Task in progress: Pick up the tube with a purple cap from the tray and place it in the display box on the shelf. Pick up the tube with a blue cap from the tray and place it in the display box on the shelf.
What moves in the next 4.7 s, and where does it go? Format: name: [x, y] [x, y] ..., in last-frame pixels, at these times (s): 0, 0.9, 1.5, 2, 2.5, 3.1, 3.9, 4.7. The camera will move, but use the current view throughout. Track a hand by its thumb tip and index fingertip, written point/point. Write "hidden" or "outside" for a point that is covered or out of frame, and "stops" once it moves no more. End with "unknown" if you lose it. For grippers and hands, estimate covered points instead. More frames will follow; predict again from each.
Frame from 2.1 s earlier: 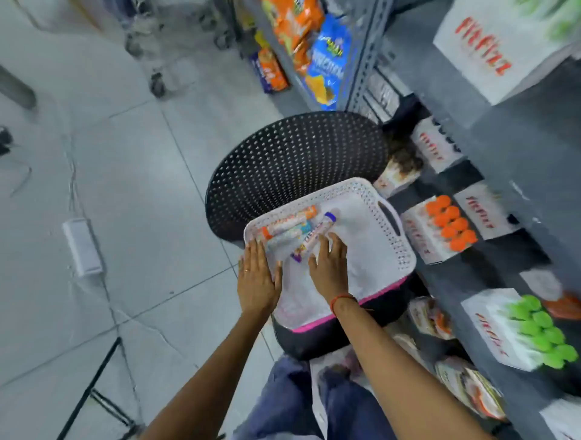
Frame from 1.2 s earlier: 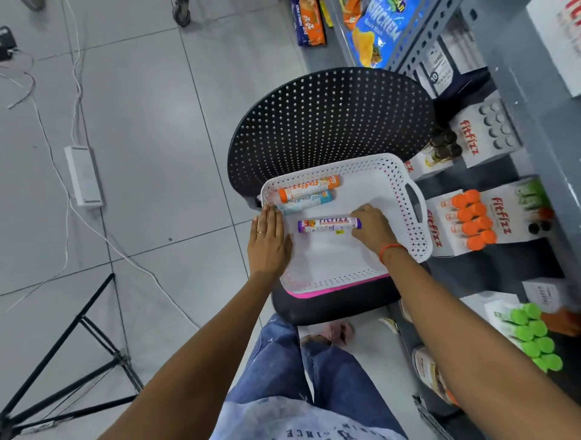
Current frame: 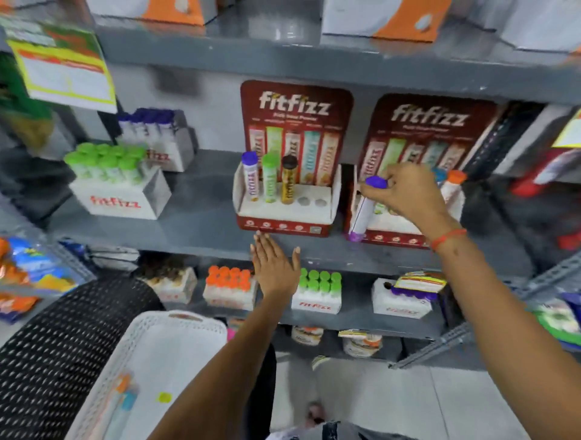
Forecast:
purple-capped Fitfizz tube: [365, 210] [364, 187] [359, 190] [351, 193] stops
blue-capped Fitfizz tube: [121, 416] [121, 416] [121, 416] [121, 416] [121, 416] [133, 425] [261, 246] [306, 173]
left hand: [295, 250]/[263, 237] [284, 258]/[262, 240] [285, 258]/[262, 239] [229, 281]/[204, 268] outside outside [226, 259]/[199, 243] [249, 243]/[218, 229]
right hand: [359, 186]/[386, 197] [367, 164]/[363, 164] [360, 177]/[367, 164] [238, 249]/[241, 240] [117, 431]/[116, 422] outside [255, 240]/[256, 224] [310, 151]/[310, 152]

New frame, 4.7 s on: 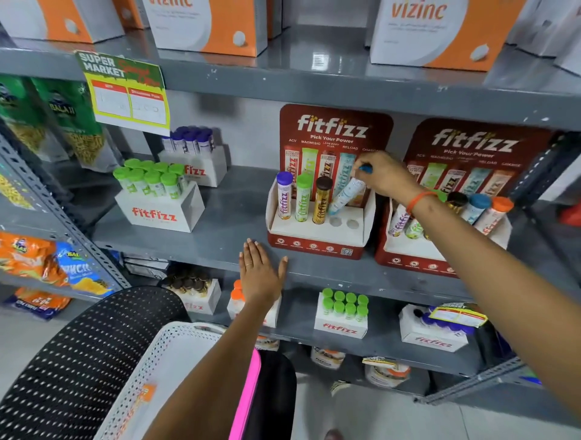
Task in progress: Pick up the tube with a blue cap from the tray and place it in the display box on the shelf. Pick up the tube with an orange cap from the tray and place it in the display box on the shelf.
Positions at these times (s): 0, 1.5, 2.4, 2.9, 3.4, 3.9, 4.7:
blue-capped Fitfizz tube: [349, 191] [337, 203] stops
orange-capped Fitfizz tube: [134, 408] [134, 408] [134, 408] [130, 423] [153, 413] [264, 282] [361, 197]
left hand: [284, 257]/[255, 241] [285, 260]/[254, 243] [151, 390]/[122, 392] outside outside [238, 310]/[213, 291] [286, 257]/[256, 242]
right hand: [355, 171]/[354, 171] [341, 198]/[333, 177] [167, 368]/[170, 340] outside [152, 424]/[139, 427] [261, 283]/[265, 272] [362, 185]/[363, 175]

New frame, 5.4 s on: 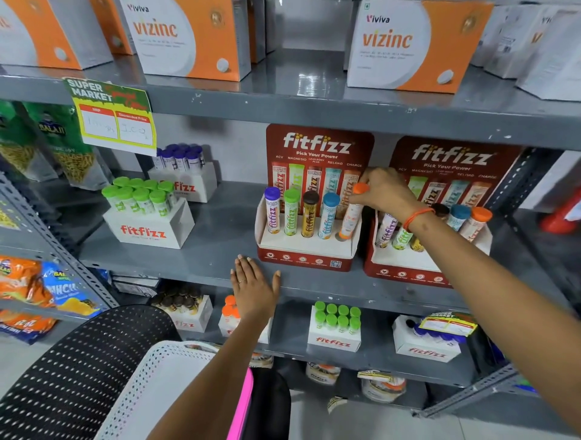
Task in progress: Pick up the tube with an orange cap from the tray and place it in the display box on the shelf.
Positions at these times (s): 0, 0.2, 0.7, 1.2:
right hand: [348, 200]/[356, 189] [350, 207]/[351, 191] [364, 194]/[347, 189] [357, 194]/[344, 186]

